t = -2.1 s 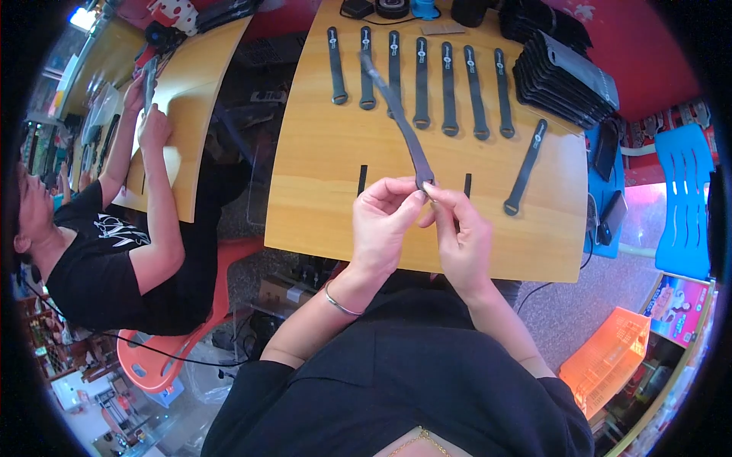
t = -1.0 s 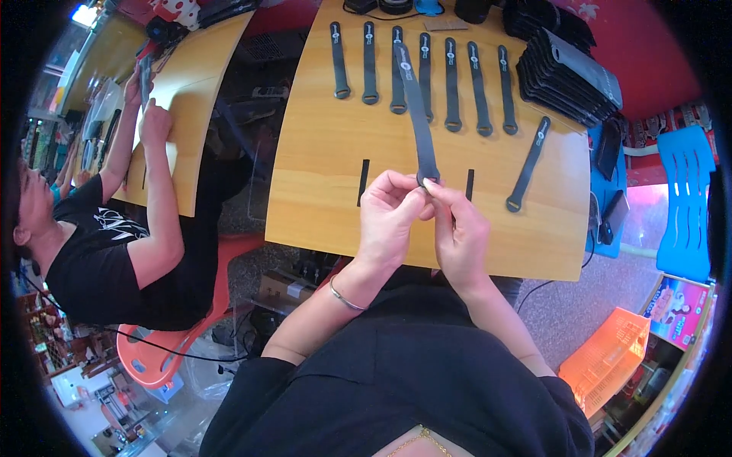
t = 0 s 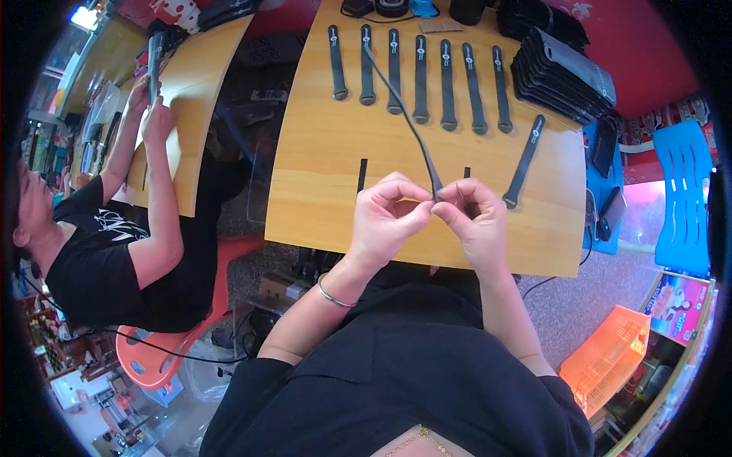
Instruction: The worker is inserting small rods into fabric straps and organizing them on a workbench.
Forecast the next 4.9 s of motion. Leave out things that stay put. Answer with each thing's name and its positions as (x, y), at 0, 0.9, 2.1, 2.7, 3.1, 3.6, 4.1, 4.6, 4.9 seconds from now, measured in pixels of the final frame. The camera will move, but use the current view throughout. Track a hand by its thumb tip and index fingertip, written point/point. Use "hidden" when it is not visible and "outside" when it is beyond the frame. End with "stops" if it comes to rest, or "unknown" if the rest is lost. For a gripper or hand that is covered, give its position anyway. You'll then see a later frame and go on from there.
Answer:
black fabric strap with white logo: (407, 119) (374, 132) (396, 190) (383, 179) (419, 236) (564, 88) (340, 60) (319, 115) (321, 119)
black fabric strap with white logo: (407, 119) (374, 132) (396, 190) (383, 179) (383, 189) (221, 189) (246, 162) (291, 194) (299, 189)
thin dark twist tie: (460, 198) (452, 198) hidden (426, 235) (564, 184) (654, 143) hidden hidden hidden
left hand: (431, 202)/(427, 200) (433, 217)/(412, 210) (411, 236)/(400, 243) (428, 259)/(409, 231) (413, 260)/(406, 255) (202, 243)/(223, 240) (244, 176)/(262, 156) (296, 200)/(295, 183) (329, 213)/(303, 188)
right hand: (435, 203)/(443, 190) (430, 206)/(432, 209) (411, 238)/(415, 217) (406, 228)/(403, 208) (435, 213)/(430, 206) (640, 118)/(634, 107) (422, 6)/outside (347, 142)/(337, 140) (355, 160)/(348, 147)

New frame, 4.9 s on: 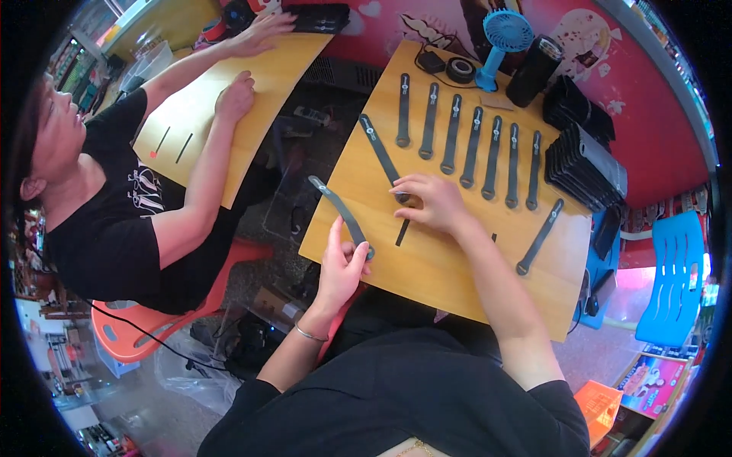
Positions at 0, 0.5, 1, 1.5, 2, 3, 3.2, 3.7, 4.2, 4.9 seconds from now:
black fabric strap with white logo: (383, 157) (385, 158) (385, 158) (385, 158) (385, 158) (385, 158) (385, 158) (383, 158) (385, 124) (386, 136)
black fabric strap with white logo: (345, 214) (348, 219) (363, 217) (369, 226) stops
thin dark twist tie: hidden hidden hidden (406, 244) (274, 117) (229, 116) stops
left hand: (369, 243)/(349, 214) (370, 250)/(356, 222) (374, 259)/(379, 251) (410, 252)/(412, 233) (277, 124)/(273, 121) (285, 137)/(291, 144) (366, 195)/(367, 189) (402, 170)/(381, 140) (362, 162)/(358, 147) (370, 154)/(366, 152)
right hand: (404, 203)/(402, 189) (397, 220)/(390, 209) (381, 227)/(368, 217) (409, 226)/(386, 208) (450, 245)/(454, 222) (473, 283)/(469, 277) (472, 284)/(468, 279) (461, 291)/(458, 285) (466, 293)/(463, 286) (399, 151)/(412, 121)

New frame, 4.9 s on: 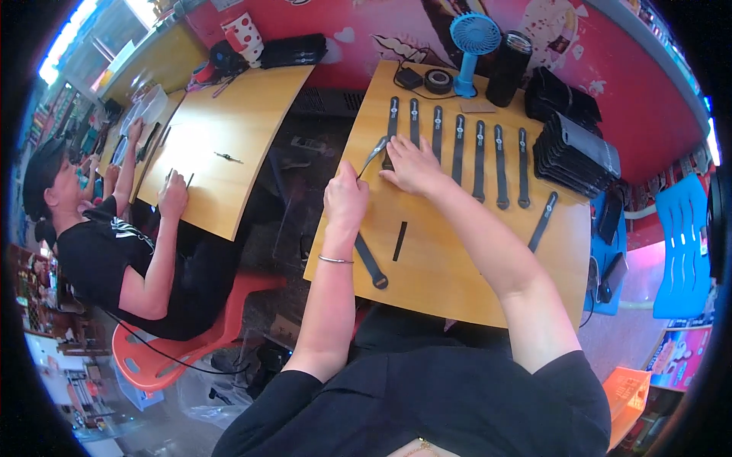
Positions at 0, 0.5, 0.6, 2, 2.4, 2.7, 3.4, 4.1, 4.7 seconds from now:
black fabric strap with white logo: (371, 158) (265, 55) (271, 55) (446, 224) (444, 227) stops
left hand: (359, 177)/(355, 176) (246, 87)/(251, 77) (241, 90)/(248, 76) (399, 212)/(405, 204) (396, 212)/(396, 203) (395, 215)/(392, 208) (396, 216)/(392, 209) (396, 218)/(394, 210) (397, 216)/(399, 211)
right hand: (386, 171)/(395, 139) (384, 175)/(395, 140) (384, 174)/(395, 140) (501, 236)/(497, 231) (499, 236)/(503, 226) (497, 235)/(507, 223) (498, 236)/(510, 224) (496, 237)/(510, 223) (497, 239)/(507, 229)

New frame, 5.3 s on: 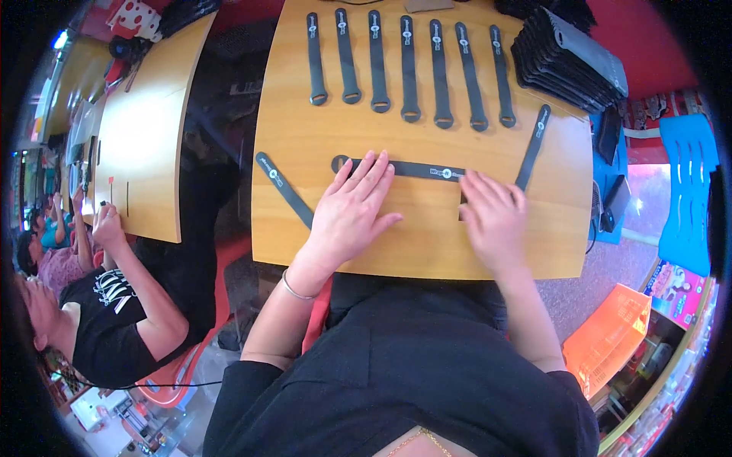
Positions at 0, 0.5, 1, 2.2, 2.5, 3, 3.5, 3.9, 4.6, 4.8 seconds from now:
black fabric strap with white logo: (531, 154) (504, 211) (421, 206) (402, 171) (402, 170) (403, 169) stops
left hand: (398, 212)/(391, 165) (462, 231)/(467, 195) (368, 198)/(374, 187) (336, 167)/(337, 159) stops
right hand: (470, 209)/(472, 175) (519, 216)/(519, 205) (485, 218)/(479, 203) (480, 182)/(483, 175) (480, 181)/(484, 175) (479, 182)/(485, 175) (478, 181)/(485, 174) stops

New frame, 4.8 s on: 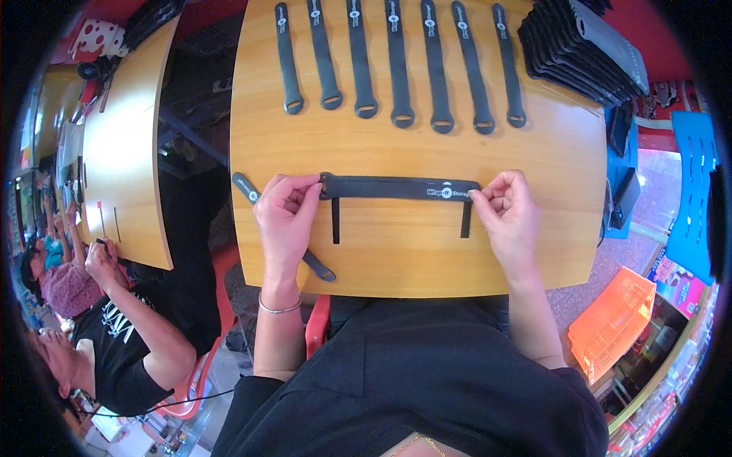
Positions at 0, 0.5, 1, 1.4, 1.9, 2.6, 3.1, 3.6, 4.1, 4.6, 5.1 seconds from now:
black fabric strap with white logo: (309, 256) (309, 256) (309, 256) (309, 256) (309, 256) (309, 256) (309, 256) (254, 220) (422, 239) (401, 209) (401, 193)
left hand: (318, 183)/(318, 176) (318, 183)/(318, 176) (319, 184)/(318, 176) (320, 186)/(319, 179) (375, 214)/(363, 177) (405, 235)/(392, 187) (255, 179)/(215, 160) (231, 205)/(234, 201) (375, 279)/(381, 269) (323, 216)/(329, 201) (317, 193)/(322, 182)
right hand: (476, 189)/(495, 184) (476, 189)/(495, 185) (477, 190)/(497, 174) (477, 189)/(497, 172) (485, 200)/(489, 181) (416, 237)/(412, 189) (383, 249)/(379, 224) (350, 272)/(343, 225) (473, 256)/(483, 247) (492, 219)/(489, 206) (489, 203)/(488, 192)

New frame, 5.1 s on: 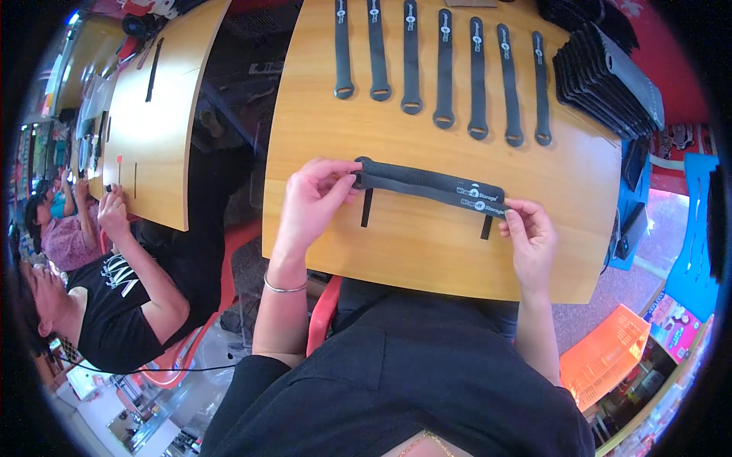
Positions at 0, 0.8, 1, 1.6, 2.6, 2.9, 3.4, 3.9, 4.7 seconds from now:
right hand: (511, 209)/(511, 199) (507, 206)/(516, 199) (506, 206)/(517, 199) (506, 206)/(515, 199) (503, 202)/(511, 198) stops

